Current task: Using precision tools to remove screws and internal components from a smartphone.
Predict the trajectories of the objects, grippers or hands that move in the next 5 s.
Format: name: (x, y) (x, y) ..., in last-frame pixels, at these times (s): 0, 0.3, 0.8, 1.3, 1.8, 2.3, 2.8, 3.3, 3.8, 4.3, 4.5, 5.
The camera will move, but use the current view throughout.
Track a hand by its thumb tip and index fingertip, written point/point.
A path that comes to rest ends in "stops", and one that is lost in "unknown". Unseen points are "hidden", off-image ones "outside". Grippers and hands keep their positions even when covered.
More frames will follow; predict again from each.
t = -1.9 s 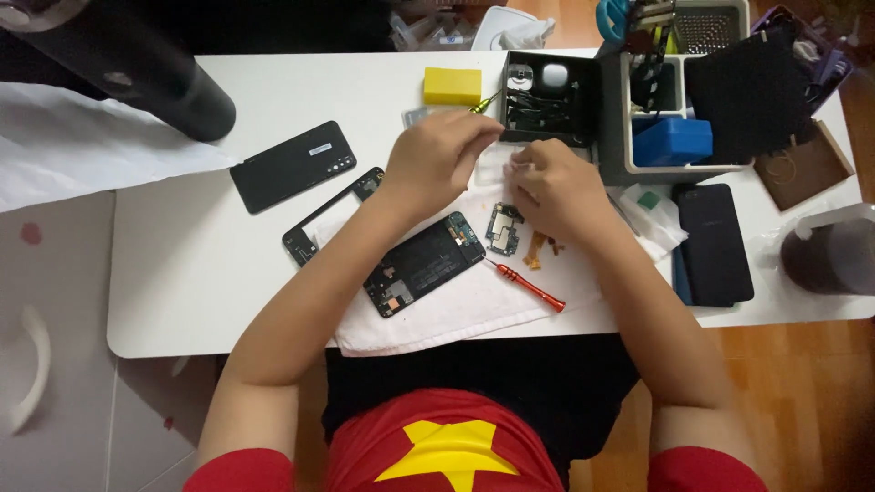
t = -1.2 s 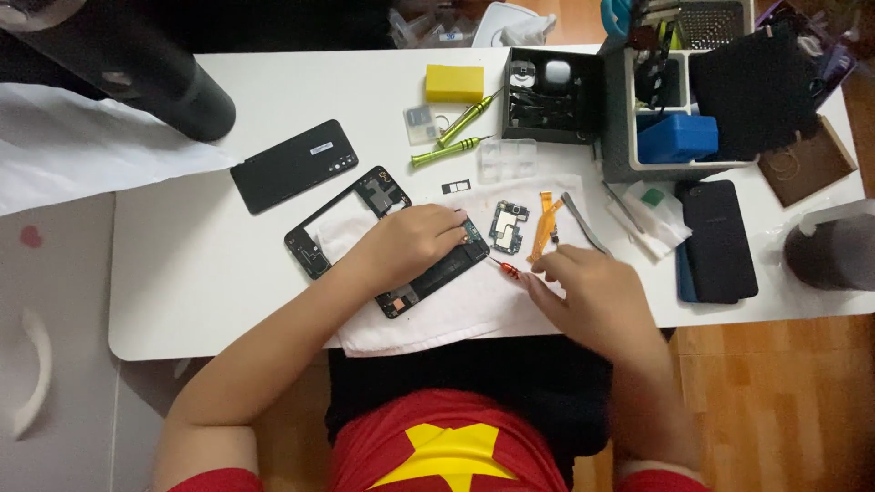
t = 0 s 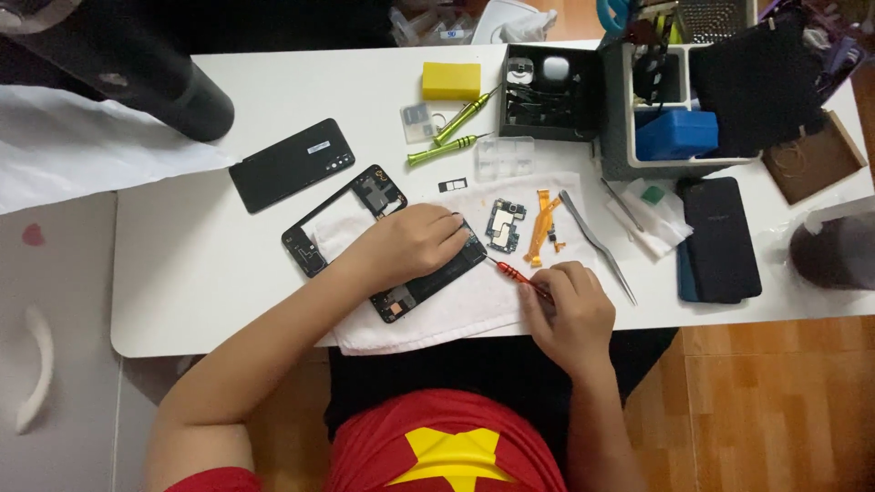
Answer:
red precision screwdriver: (524, 280) (524, 281) (522, 281) (508, 268) (510, 265) (511, 268) (509, 269) (537, 265) (547, 260) (564, 258) (575, 259) (638, 271)
small green circuit board: (469, 236) (469, 236) (469, 236) (469, 236) (469, 236) (468, 236) (467, 235) (455, 219) (406, 234) (374, 254) (386, 236) (500, 205)
left hand: (460, 239)/(465, 231) (448, 244)/(457, 238) (452, 241)/(456, 235) (455, 240)/(460, 232) (466, 246)/(461, 233) (464, 234)/(459, 231) (460, 233)/(458, 232) (449, 218)/(450, 216) (399, 241)/(405, 235) (364, 263)/(368, 256) (378, 249)/(381, 239) (488, 208)/(475, 234)
right hand: (525, 282)/(535, 285) (526, 281)/(535, 284) (525, 279)/(530, 285) (511, 265)/(514, 271) (514, 263)/(514, 266) (518, 265)/(517, 271) (512, 266)/(514, 271) (549, 265)/(543, 271) (562, 266)/(557, 261) (580, 271)/(575, 252) (590, 273)/(582, 256) (637, 292)/(636, 274)

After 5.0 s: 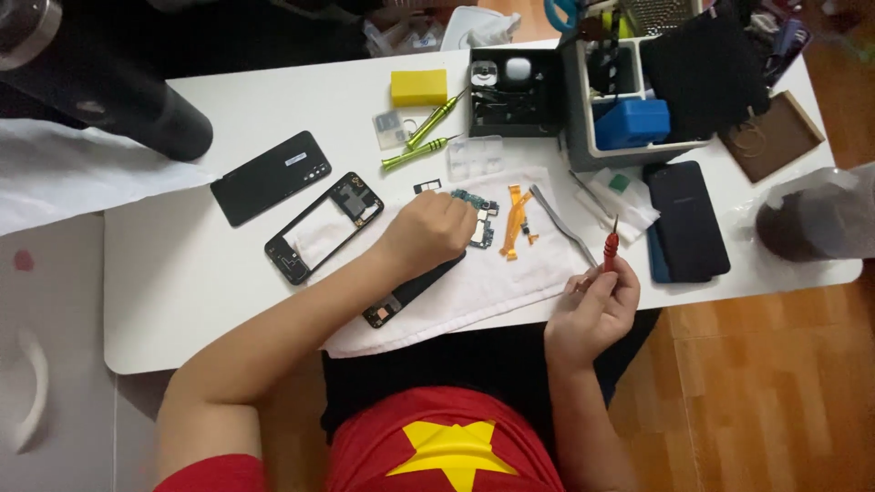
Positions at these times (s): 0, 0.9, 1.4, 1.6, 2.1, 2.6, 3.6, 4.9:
red precision screwdriver: (610, 256) (586, 231) (587, 247) stops
black phone body with exposed battery: (413, 284) (412, 271) (406, 267) (405, 267) (404, 271) (401, 275) (394, 264) (396, 260)
thin white swab stick: hidden hidden hidden hidden (610, 217) (450, 256) hidden hidden
left hand: (461, 205)/(450, 231) (405, 316)/(376, 261) (400, 311)/(382, 266) (398, 311)/(379, 267) (400, 314)/(374, 252) (401, 319)/(370, 253) (395, 311)/(366, 248) (397, 310)/(364, 250)
right hand: (609, 276)/(609, 259) (594, 227)/(594, 212) (612, 231)/(605, 224) (616, 234)/(609, 229) (613, 231)/(618, 229) (482, 264)/(462, 253) (421, 266)/(411, 257) (411, 288)/(386, 269)

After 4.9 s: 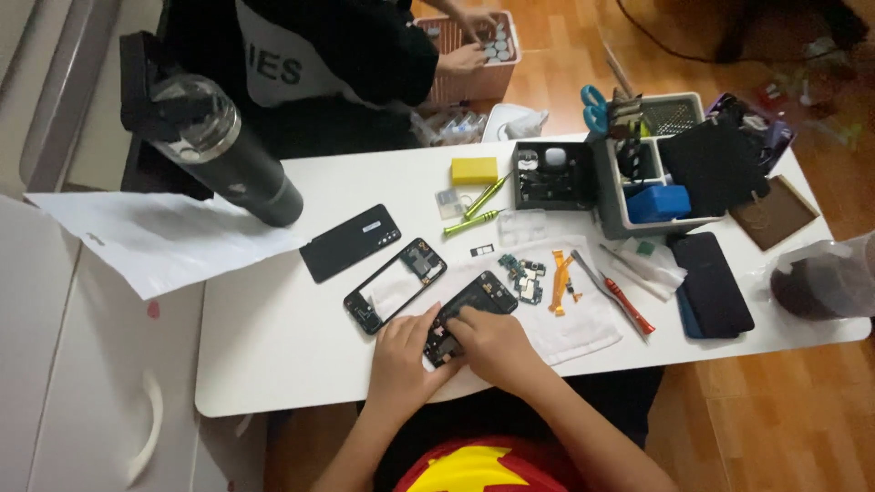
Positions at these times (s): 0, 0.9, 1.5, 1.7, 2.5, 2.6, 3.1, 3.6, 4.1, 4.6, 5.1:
left hand: (465, 359)/(437, 305) (467, 357)/(442, 307) (468, 360)/(442, 308) (467, 359)/(441, 310) (466, 360)/(443, 310) (466, 360)/(443, 311) (465, 357)/(443, 311) (494, 340)/(467, 290) stops
right hand: (471, 340)/(451, 323) (485, 359)/(474, 354) (510, 344)/(493, 340) (524, 328)/(518, 330) (513, 318)/(505, 319) (489, 336)/(476, 332) (480, 322)/(470, 316) (507, 292)/(500, 288) (508, 286)/(498, 287) (513, 291)/(501, 287) (505, 281)/(502, 278)

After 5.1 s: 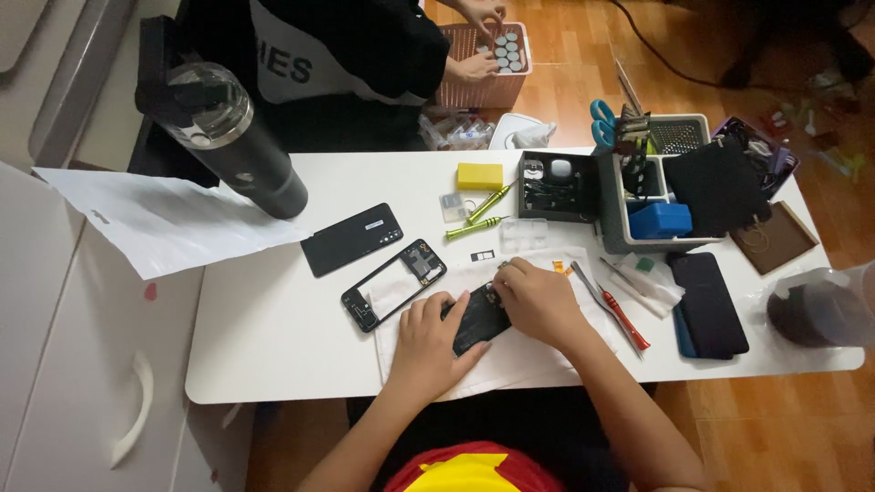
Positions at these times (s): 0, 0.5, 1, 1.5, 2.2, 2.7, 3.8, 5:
right hand: (502, 287)/(500, 284) (503, 285)/(500, 284) (510, 286)/(507, 285) (516, 294)/(510, 291) (517, 291)/(512, 290) (522, 302)/(514, 300) (525, 312)/(519, 314) (507, 303)/(502, 309)

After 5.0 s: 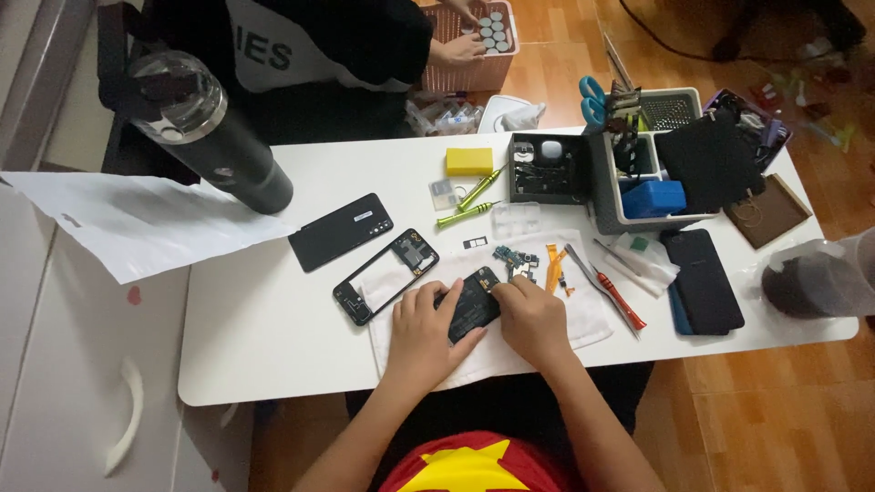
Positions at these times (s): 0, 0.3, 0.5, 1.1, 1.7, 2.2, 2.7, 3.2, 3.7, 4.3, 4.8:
thin white swab stick: hidden hidden (517, 291) (509, 309) (510, 312) (515, 294) stops
right hand: (502, 289)/(497, 296) (505, 294)/(498, 298) (523, 288)/(518, 291) (518, 312)/(512, 315) (519, 314)/(511, 317) (523, 295)/(515, 298) (524, 299)/(518, 305) stops

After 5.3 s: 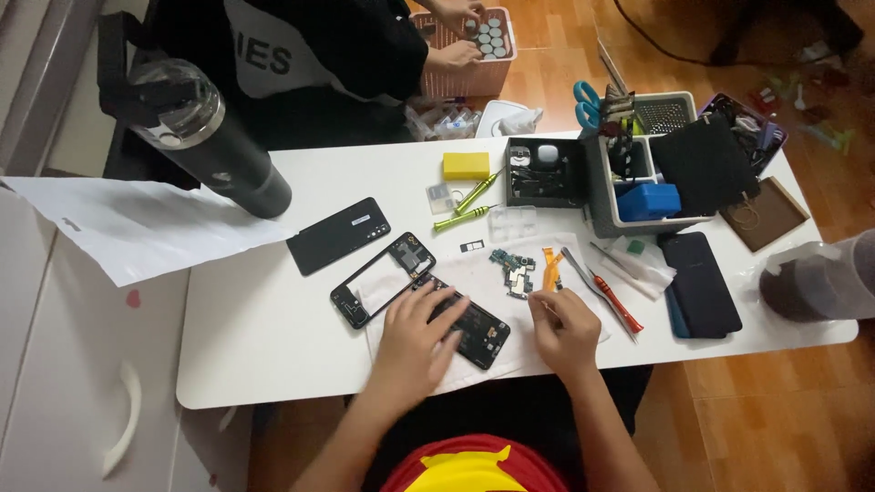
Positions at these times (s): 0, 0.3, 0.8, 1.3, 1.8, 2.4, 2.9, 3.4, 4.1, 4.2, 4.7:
black phone body with exposed battery: (461, 321) (464, 318) (460, 306) (462, 306) (462, 307) (463, 306) (465, 306) (449, 315) (458, 305) stops
thin white swab stick: (544, 306) (516, 321) (497, 335) (477, 349) hidden hidden hidden hidden hidden hidden hidden
left hand: (458, 336)/(468, 300) (496, 368)/(498, 327) (477, 356)/(460, 322) (472, 357)/(454, 317) (473, 357)/(448, 305) (474, 359)/(442, 299) (475, 357)/(445, 302) (439, 351)/(428, 301) (476, 326)/(441, 284) stops
right hand: (532, 299)/(532, 298) (510, 322)/(506, 324) (506, 333)/(498, 335) (483, 342)/(479, 346) (491, 333)/(486, 335) (501, 319)/(493, 324) (514, 303)/(505, 305) (515, 302)/(512, 302) (501, 299)/(497, 301) (499, 296)/(496, 300) (496, 282)/(492, 290)

